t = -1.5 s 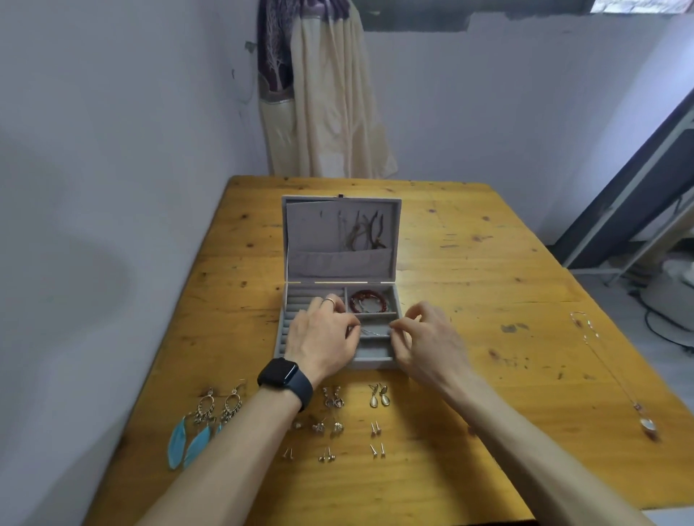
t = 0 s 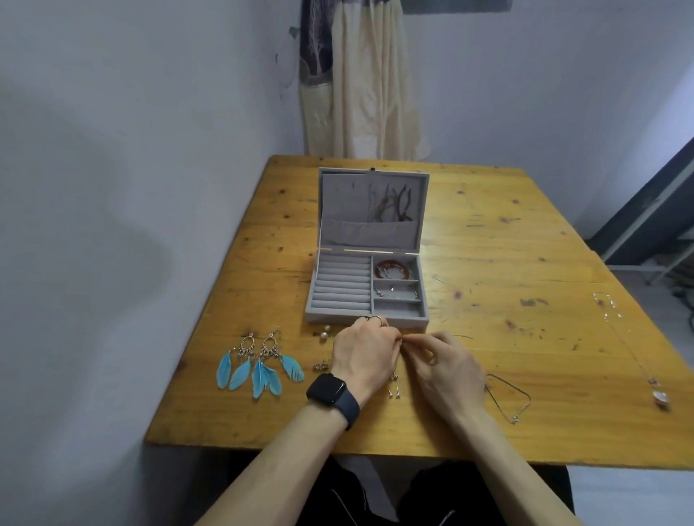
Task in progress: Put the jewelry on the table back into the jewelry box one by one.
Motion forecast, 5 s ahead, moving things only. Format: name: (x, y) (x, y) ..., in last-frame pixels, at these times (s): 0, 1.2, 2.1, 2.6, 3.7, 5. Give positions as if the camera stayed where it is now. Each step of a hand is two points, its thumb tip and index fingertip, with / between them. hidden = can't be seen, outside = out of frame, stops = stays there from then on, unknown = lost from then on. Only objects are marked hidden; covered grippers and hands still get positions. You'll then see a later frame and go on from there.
heart stud earring: (342, 371) (342, 371) (342, 371) (342, 371) (349, 367) (329, 253)
heart stud earring: (359, 373) (359, 373) (359, 373) (359, 373) (355, 367) (365, 256)
left hand: (402, 331)/(399, 327) (360, 264)/(360, 264) (358, 251)/(355, 250) (358, 253)/(355, 251) (352, 358)/(353, 349) (327, 250)/(328, 244)
right hand: (405, 341)/(403, 337) (369, 268)/(364, 267) (367, 255)/(364, 254) (369, 252)/(367, 254) (354, 372)/(354, 362) (366, 257)/(358, 249)

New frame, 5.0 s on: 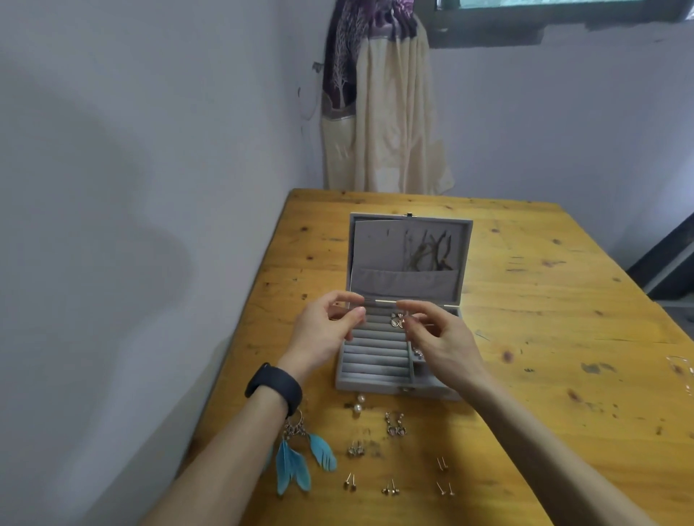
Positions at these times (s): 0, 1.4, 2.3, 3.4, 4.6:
heart stud earring: (362, 309) (362, 317) (359, 328) stops
heart stud earring: (403, 313) (370, 314) (366, 327) stops
left hand: (361, 308)/(363, 300) (358, 302)/(366, 306) (359, 310)/(365, 305) (358, 320)/(365, 302) (364, 400)/(357, 385)
right hand: (406, 316)/(397, 306) (375, 309)/(369, 307) (360, 319)/(364, 318) (366, 327)/(366, 316) (368, 408)/(354, 392)

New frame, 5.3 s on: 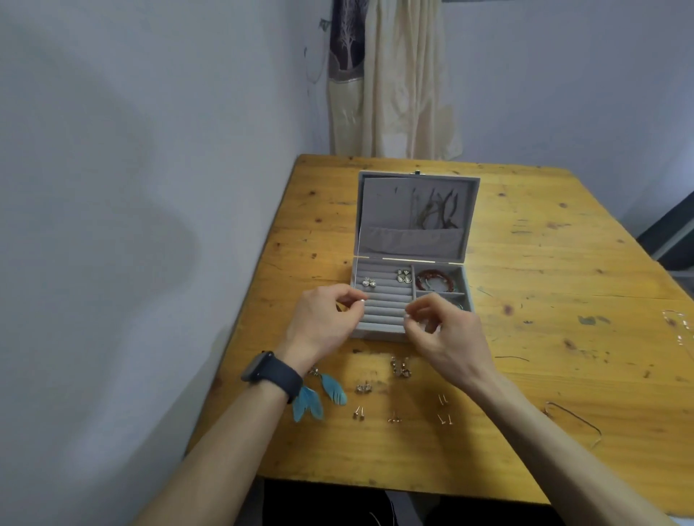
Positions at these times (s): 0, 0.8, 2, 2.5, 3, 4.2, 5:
pearl earring: (362, 303) (400, 281) stops
pearl earring: (407, 316) (406, 281) stops
silver dangle earring: (396, 368) (396, 368) (396, 368) (396, 368) (396, 368) (378, 265) (379, 269)
silver dangle earring: (406, 369) (406, 369) (406, 369) (406, 369) (401, 366) (393, 270) (384, 270)
left hand: (364, 298)/(368, 292) (397, 275)/(398, 273) (401, 276)/(397, 271) (385, 340)/(385, 339) (397, 349)/(393, 346) (378, 261)/(374, 262) (382, 262)/(375, 260)
right hand: (405, 319)/(408, 315) (413, 279)/(408, 275) (411, 282)/(411, 280) (415, 363)/(414, 355) (403, 362)/(403, 357) (395, 265)/(394, 264) (384, 259)/(383, 261)

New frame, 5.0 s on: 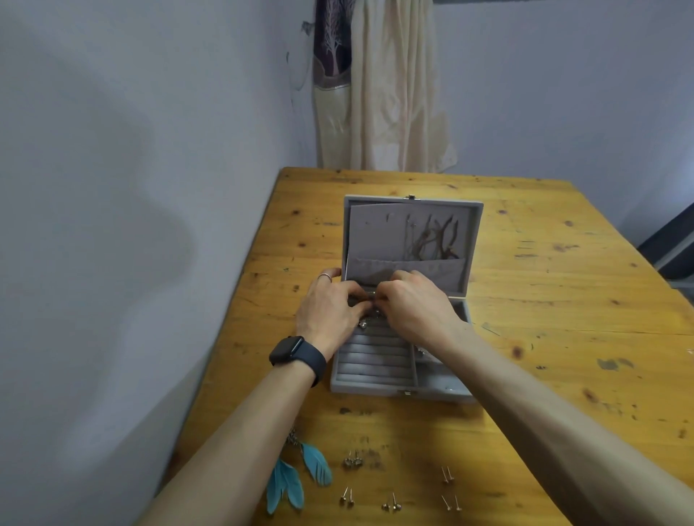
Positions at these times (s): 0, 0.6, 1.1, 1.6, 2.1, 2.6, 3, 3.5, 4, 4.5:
thin stud earring: (445, 476) (445, 476) (445, 476) (445, 476) (445, 476) (446, 476) (385, 377) (398, 363) stops
thin stud earring: (450, 475) (450, 475) (450, 475) (450, 475) (450, 475) (452, 476) (452, 408) (405, 365) stops
left hand: (373, 299)/(366, 295) (367, 301)/(365, 294) (363, 300)/(364, 294) (353, 378)/(356, 359) (437, 486)/(435, 462) (455, 472)/(444, 459) (390, 378)/(385, 380) (400, 355)/(391, 362) stops
right hand: (376, 295)/(375, 295) (374, 293)/(377, 291) (386, 291)/(387, 289) (455, 409)/(450, 392) (459, 493)/(456, 478) (455, 485)/(455, 476) (452, 412)/(449, 408) (407, 361)/(404, 362) stops

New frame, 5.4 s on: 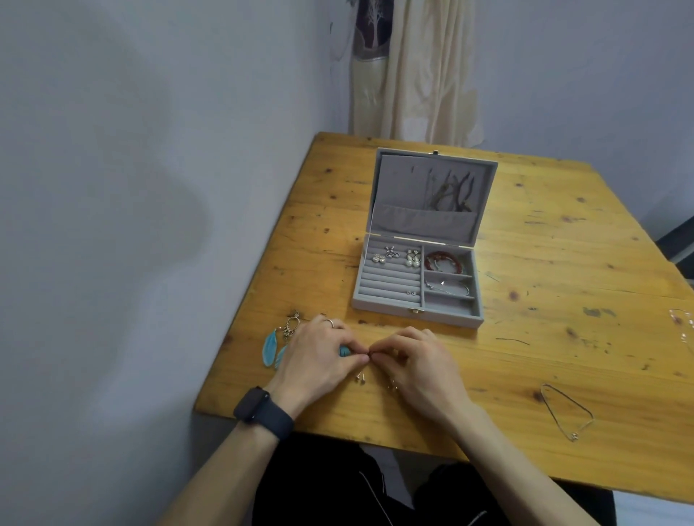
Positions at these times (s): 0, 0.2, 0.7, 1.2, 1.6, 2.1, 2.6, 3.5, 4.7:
round crystal stud earring: (367, 356) (369, 352) (366, 271) stops
round crystal stud earring: (371, 356) (374, 353) (390, 275) (375, 271) stops
small gold stud earring: (358, 379) (358, 379) (358, 379) (358, 379) (358, 379) (358, 379) (358, 379) (357, 345) (366, 288)
small gold stud earring: (363, 380) (363, 380) (363, 380) (363, 380) (363, 380) (363, 380) (363, 380) (384, 353) (371, 287)
left hand: (373, 349)/(367, 344) (374, 348)/(365, 344) (366, 268)/(366, 265) (372, 261)/(370, 260) (375, 260)/(369, 259) (371, 257)/(370, 257) (355, 369)/(360, 357) (358, 341)/(355, 341) (373, 281)/(363, 268)
right hand: (372, 353)/(371, 349) (374, 354)/(373, 350) (392, 271)/(388, 270) (379, 267)/(376, 267) (376, 263)/(378, 264) (386, 275)/(385, 273) (373, 383)/(378, 374) (386, 353)/(385, 351) (370, 278)/(376, 274)

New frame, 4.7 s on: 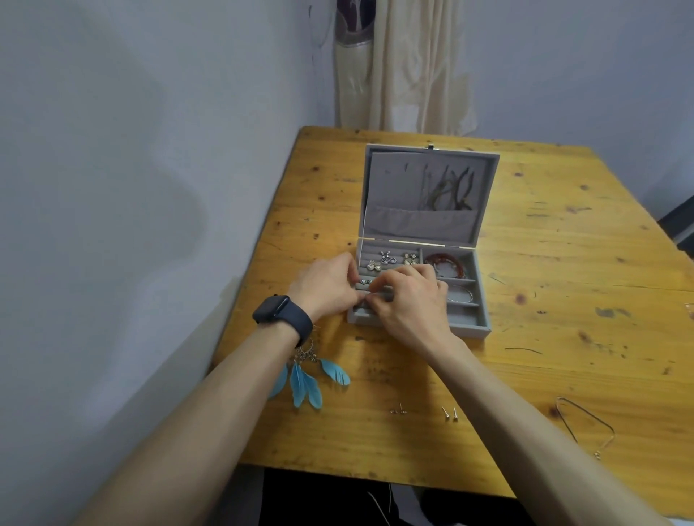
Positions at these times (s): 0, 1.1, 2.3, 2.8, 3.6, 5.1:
small ball stud earring: (394, 411) (398, 409) (402, 290) (408, 290) hidden hidden
small ball stud earring: (402, 411) (404, 410) (421, 292) (413, 293) hidden hidden
left hand: (369, 292)/(357, 278) (401, 410)/(397, 398) (403, 282)/(398, 286) (411, 284)/(405, 280) (410, 288)/(404, 286) (274, 307)/(279, 293)
right hand: (365, 290)/(372, 285) (414, 424)/(417, 412) (423, 291)/(422, 292) (414, 285)/(411, 286) (429, 292)/(431, 285) (361, 338)/(351, 317)

